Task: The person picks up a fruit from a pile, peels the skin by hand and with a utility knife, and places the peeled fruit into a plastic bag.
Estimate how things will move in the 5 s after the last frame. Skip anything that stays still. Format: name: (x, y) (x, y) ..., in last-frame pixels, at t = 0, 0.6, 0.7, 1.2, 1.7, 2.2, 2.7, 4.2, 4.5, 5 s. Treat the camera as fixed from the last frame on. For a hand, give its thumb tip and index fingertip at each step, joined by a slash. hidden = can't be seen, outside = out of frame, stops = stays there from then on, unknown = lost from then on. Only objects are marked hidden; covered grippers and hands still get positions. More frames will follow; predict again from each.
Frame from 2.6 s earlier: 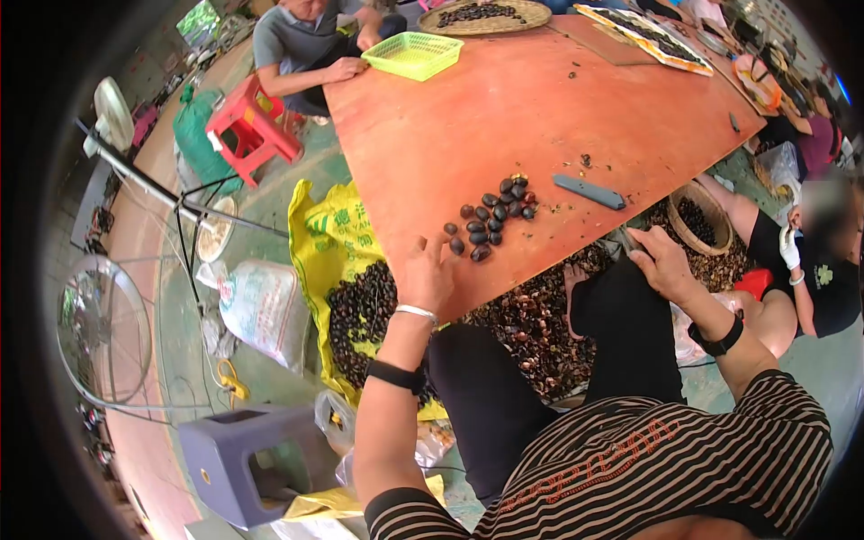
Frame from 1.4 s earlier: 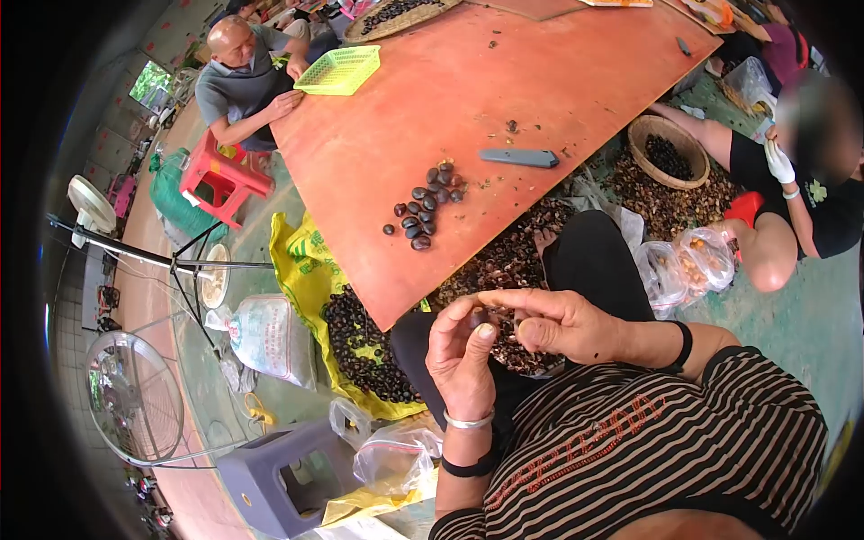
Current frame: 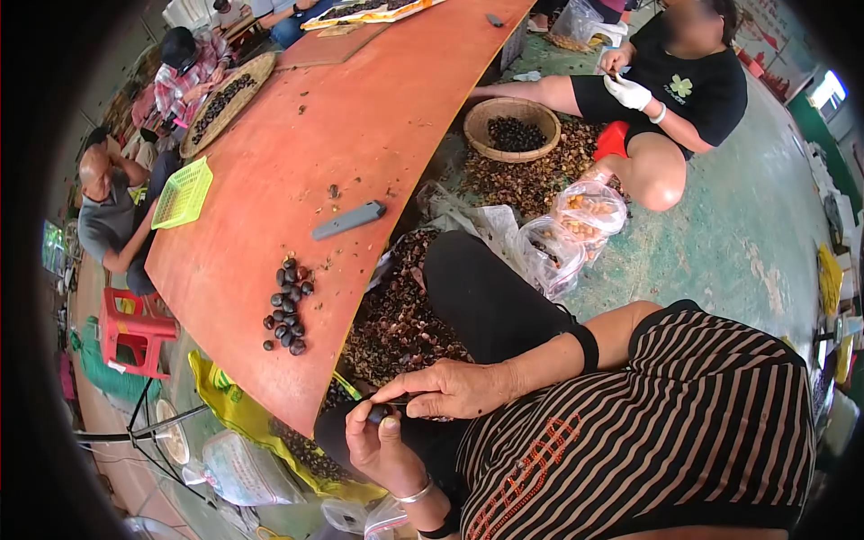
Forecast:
blue-grey utility knife: (348, 220) (348, 220) (348, 220) (340, 224) (325, 311) (307, 373) (325, 349) (341, 255) stops
dark oval fruit: (379, 414) (377, 402) (378, 404) (304, 395) (299, 391) (298, 392) (299, 391) (346, 485) (349, 494) (372, 487)
small metal peeling knife: (402, 404) (399, 393) (398, 395) hidden hidden hidden hidden (352, 476) (357, 481) hidden
left hand: (389, 415)/(364, 401) (387, 402)/(359, 390) (389, 403)/(368, 395) (313, 391)/(303, 384) (309, 391)/(292, 382) (309, 391)/(292, 383) (309, 390)/(294, 386) (359, 484)/(337, 478) (362, 492)/(340, 488) (374, 480)/(359, 481)
right hand: (409, 417)/(377, 402) (413, 409)/(377, 387) (410, 407)/(377, 390) (350, 234)/(340, 213) (332, 311)/(318, 305) (318, 369)/(303, 367) (336, 347)/(319, 345) (369, 481)/(341, 471) (377, 487)/(341, 477) (382, 474)/(365, 470)

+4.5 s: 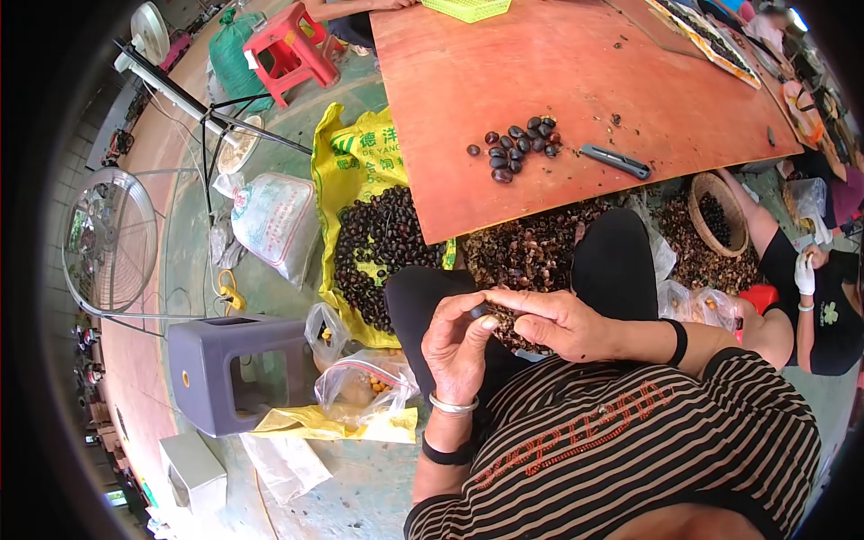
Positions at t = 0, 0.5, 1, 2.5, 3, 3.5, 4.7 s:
dark oval fruit: (479, 310) (479, 325) hidden (559, 322) (529, 319) (535, 303) (573, 332)
small metal peeling knife: (502, 306) hidden hidden hidden (552, 313) (553, 304) (573, 272)
left hand: (495, 318)/(479, 297) (486, 322)/(479, 310) (477, 336)/(470, 325) (543, 333)/(543, 322) (536, 328)/(521, 303) (539, 308)/(529, 292) (574, 334)/(561, 316)
right hand: (516, 327)/(489, 291) (504, 323)/(483, 307) (514, 321)/(494, 309) (587, 306)/(570, 290) (562, 343)/(533, 296) (559, 318)/(539, 287) (582, 284)/(567, 264)

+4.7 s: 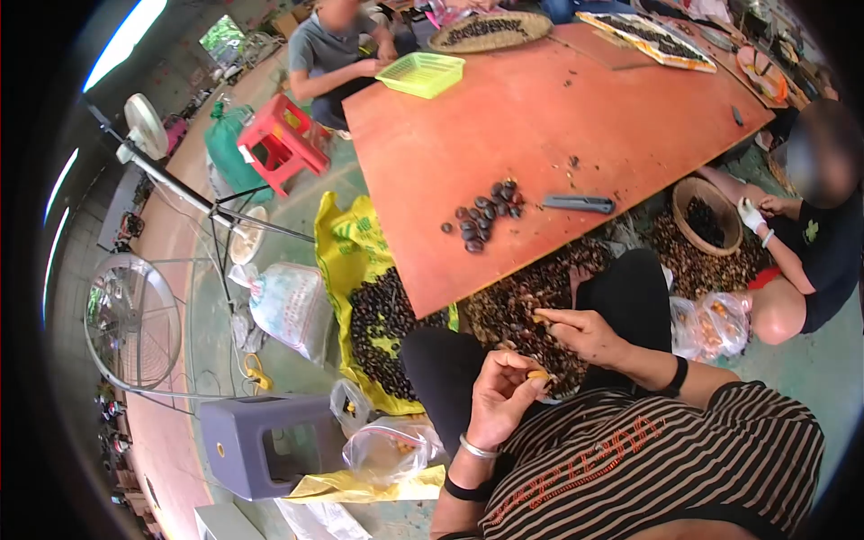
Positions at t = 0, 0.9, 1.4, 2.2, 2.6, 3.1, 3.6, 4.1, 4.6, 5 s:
dark oval fruit: (537, 377) (504, 348) (516, 346) (540, 362) (521, 341) (523, 348) (511, 347) (508, 353) hidden hidden
small metal peeling knife: (543, 321) (521, 344) (541, 319) (535, 324) (541, 339) (537, 344) (548, 313) hidden hidden hidden
left hand: (539, 379)/(523, 365) (513, 354)/(495, 333) (522, 353)/(508, 330) (547, 371)/(526, 341) (524, 349)/(512, 327) (526, 353)/(518, 337) (515, 348)/(505, 331) (515, 356)/(502, 343) (494, 369)/(481, 366) (514, 390)/(508, 379)
right hand: (552, 331)/(536, 315) (527, 363)/(504, 329) (550, 333)/(534, 309) (546, 335)/(530, 319) (547, 363)/(527, 332) (544, 358)/(521, 337) (558, 320)/(541, 305) (537, 360)/(515, 336) (514, 369)/(493, 352) (519, 323)/(509, 318)

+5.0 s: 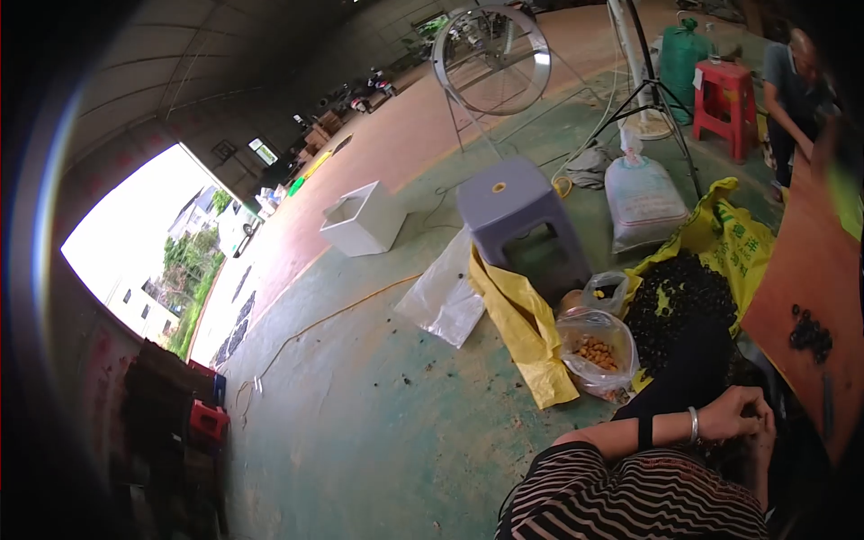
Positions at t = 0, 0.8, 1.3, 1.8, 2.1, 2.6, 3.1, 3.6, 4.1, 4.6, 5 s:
dark oval fruit: hidden hidden (774, 398) (776, 402) (775, 404) (780, 409) (769, 411) (785, 413) (779, 419) (778, 416) (765, 426)
small metal peeling knife: hidden hidden (782, 406) (780, 415) (783, 413) (787, 418) (766, 422) (789, 418) (781, 424) (781, 424) (771, 425)
left hand: (752, 423)/(758, 415) (761, 407)/(765, 396) (773, 404)/(779, 388) (774, 410)/(777, 394) (773, 412)/(777, 396) (776, 419)/(784, 401) (765, 418)/(774, 407) (782, 416)/(787, 405) (778, 422)/(781, 414) (775, 423)/(783, 407) (767, 427)/(773, 415)
right hand: (758, 408)/(756, 399) (765, 422)/(763, 404) (771, 430)/(783, 401) (775, 426)/(782, 402) (779, 425)/(783, 401) (782, 430)/(786, 405) (763, 430)/(769, 409) (781, 432)/(790, 406) (780, 432)/(781, 416) (772, 440)/(784, 411) (768, 434)/(775, 417)

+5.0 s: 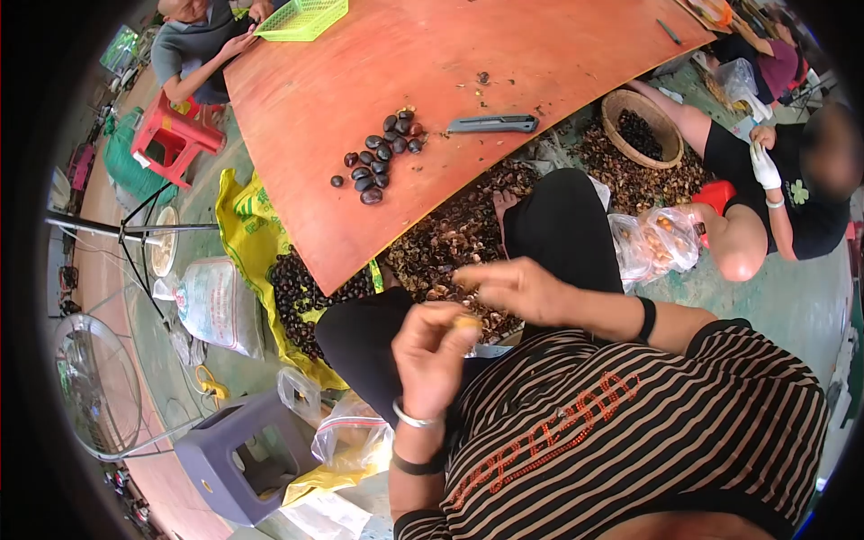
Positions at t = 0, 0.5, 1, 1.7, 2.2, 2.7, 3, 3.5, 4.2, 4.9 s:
dark oval fruit: (466, 324) (463, 307) (469, 310) (456, 306) (461, 308) (461, 300) (461, 294) hidden hidden hidden
dark oval fruit: (337, 181) (337, 181) (337, 181) (337, 181) (337, 181) (337, 181) (337, 181) (337, 181) (359, 229) (402, 313)
small metal peeling knife: (470, 285) (486, 298) (488, 301) (486, 272) (475, 300) (478, 296) (474, 285) (473, 188) (453, 215) (450, 267)
left hand: (468, 318)/(452, 306) (480, 316)/(455, 292) (486, 317)/(461, 300) (473, 313)/(451, 292) (464, 312)/(449, 290) (469, 302)/(452, 291) (470, 297)/(457, 289) (324, 221)/(323, 216) (361, 215)/(365, 207) (404, 311)/(395, 286)
right hand: (483, 294)/(461, 272) (501, 324)/(465, 289) (508, 323)/(473, 294) (500, 278)/(476, 268) (485, 320)/(455, 281) (486, 305)/(459, 282) (489, 291)/(463, 276) (471, 171)/(473, 186) (457, 206)/(436, 207) (453, 317)/(423, 286)

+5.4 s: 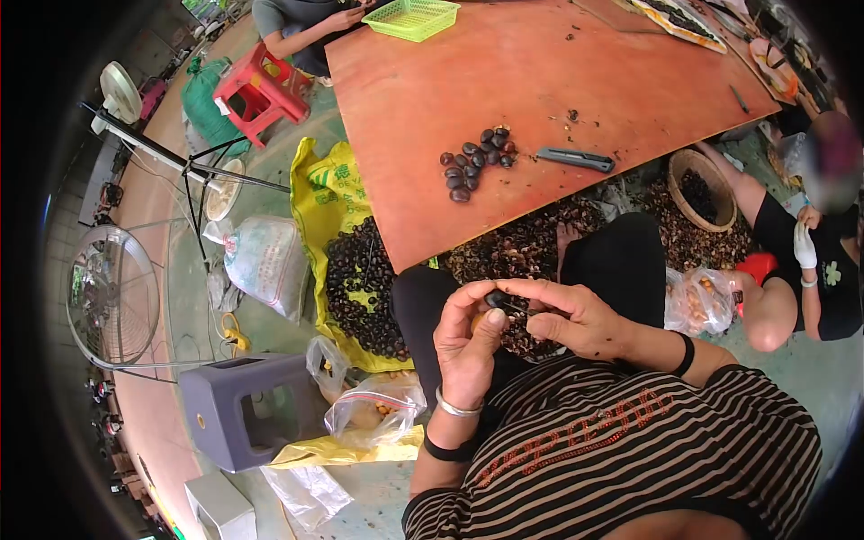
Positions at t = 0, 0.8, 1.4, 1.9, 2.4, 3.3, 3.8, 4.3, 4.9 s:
blue-grey utility knife: (576, 159) (576, 159) (576, 159) (576, 159) (576, 159) (495, 210) (468, 221) (525, 179) (560, 151)
dark oval fruit: hidden (468, 312) (469, 304) (470, 301) (465, 287) (439, 236) (439, 236) (443, 242) (438, 272)
dark oval fruit: (497, 298) (485, 298) (485, 294) (489, 292) (479, 274) (449, 227) (445, 226) (453, 229) (450, 251)
small metal peeling knife: (521, 304) (511, 302) (508, 299) (510, 292) (530, 242) hidden hidden hidden (470, 249)
left hand: (502, 310)/(486, 283) (487, 314)/(477, 282) (482, 306)/(479, 276) (488, 302)/(479, 277) (480, 277)/(475, 261) (458, 235)/(452, 218) (455, 234)/(447, 219) (460, 233)/(457, 225) (456, 261)/(445, 241)
right hand: (530, 325)/(503, 282) (515, 329)/(491, 281) (517, 318)/(493, 281) (517, 314)/(495, 283) (537, 259)/(522, 236) (501, 225)/(487, 197) (483, 225)/(466, 211) (533, 190)/(518, 172) (485, 263)/(459, 238)

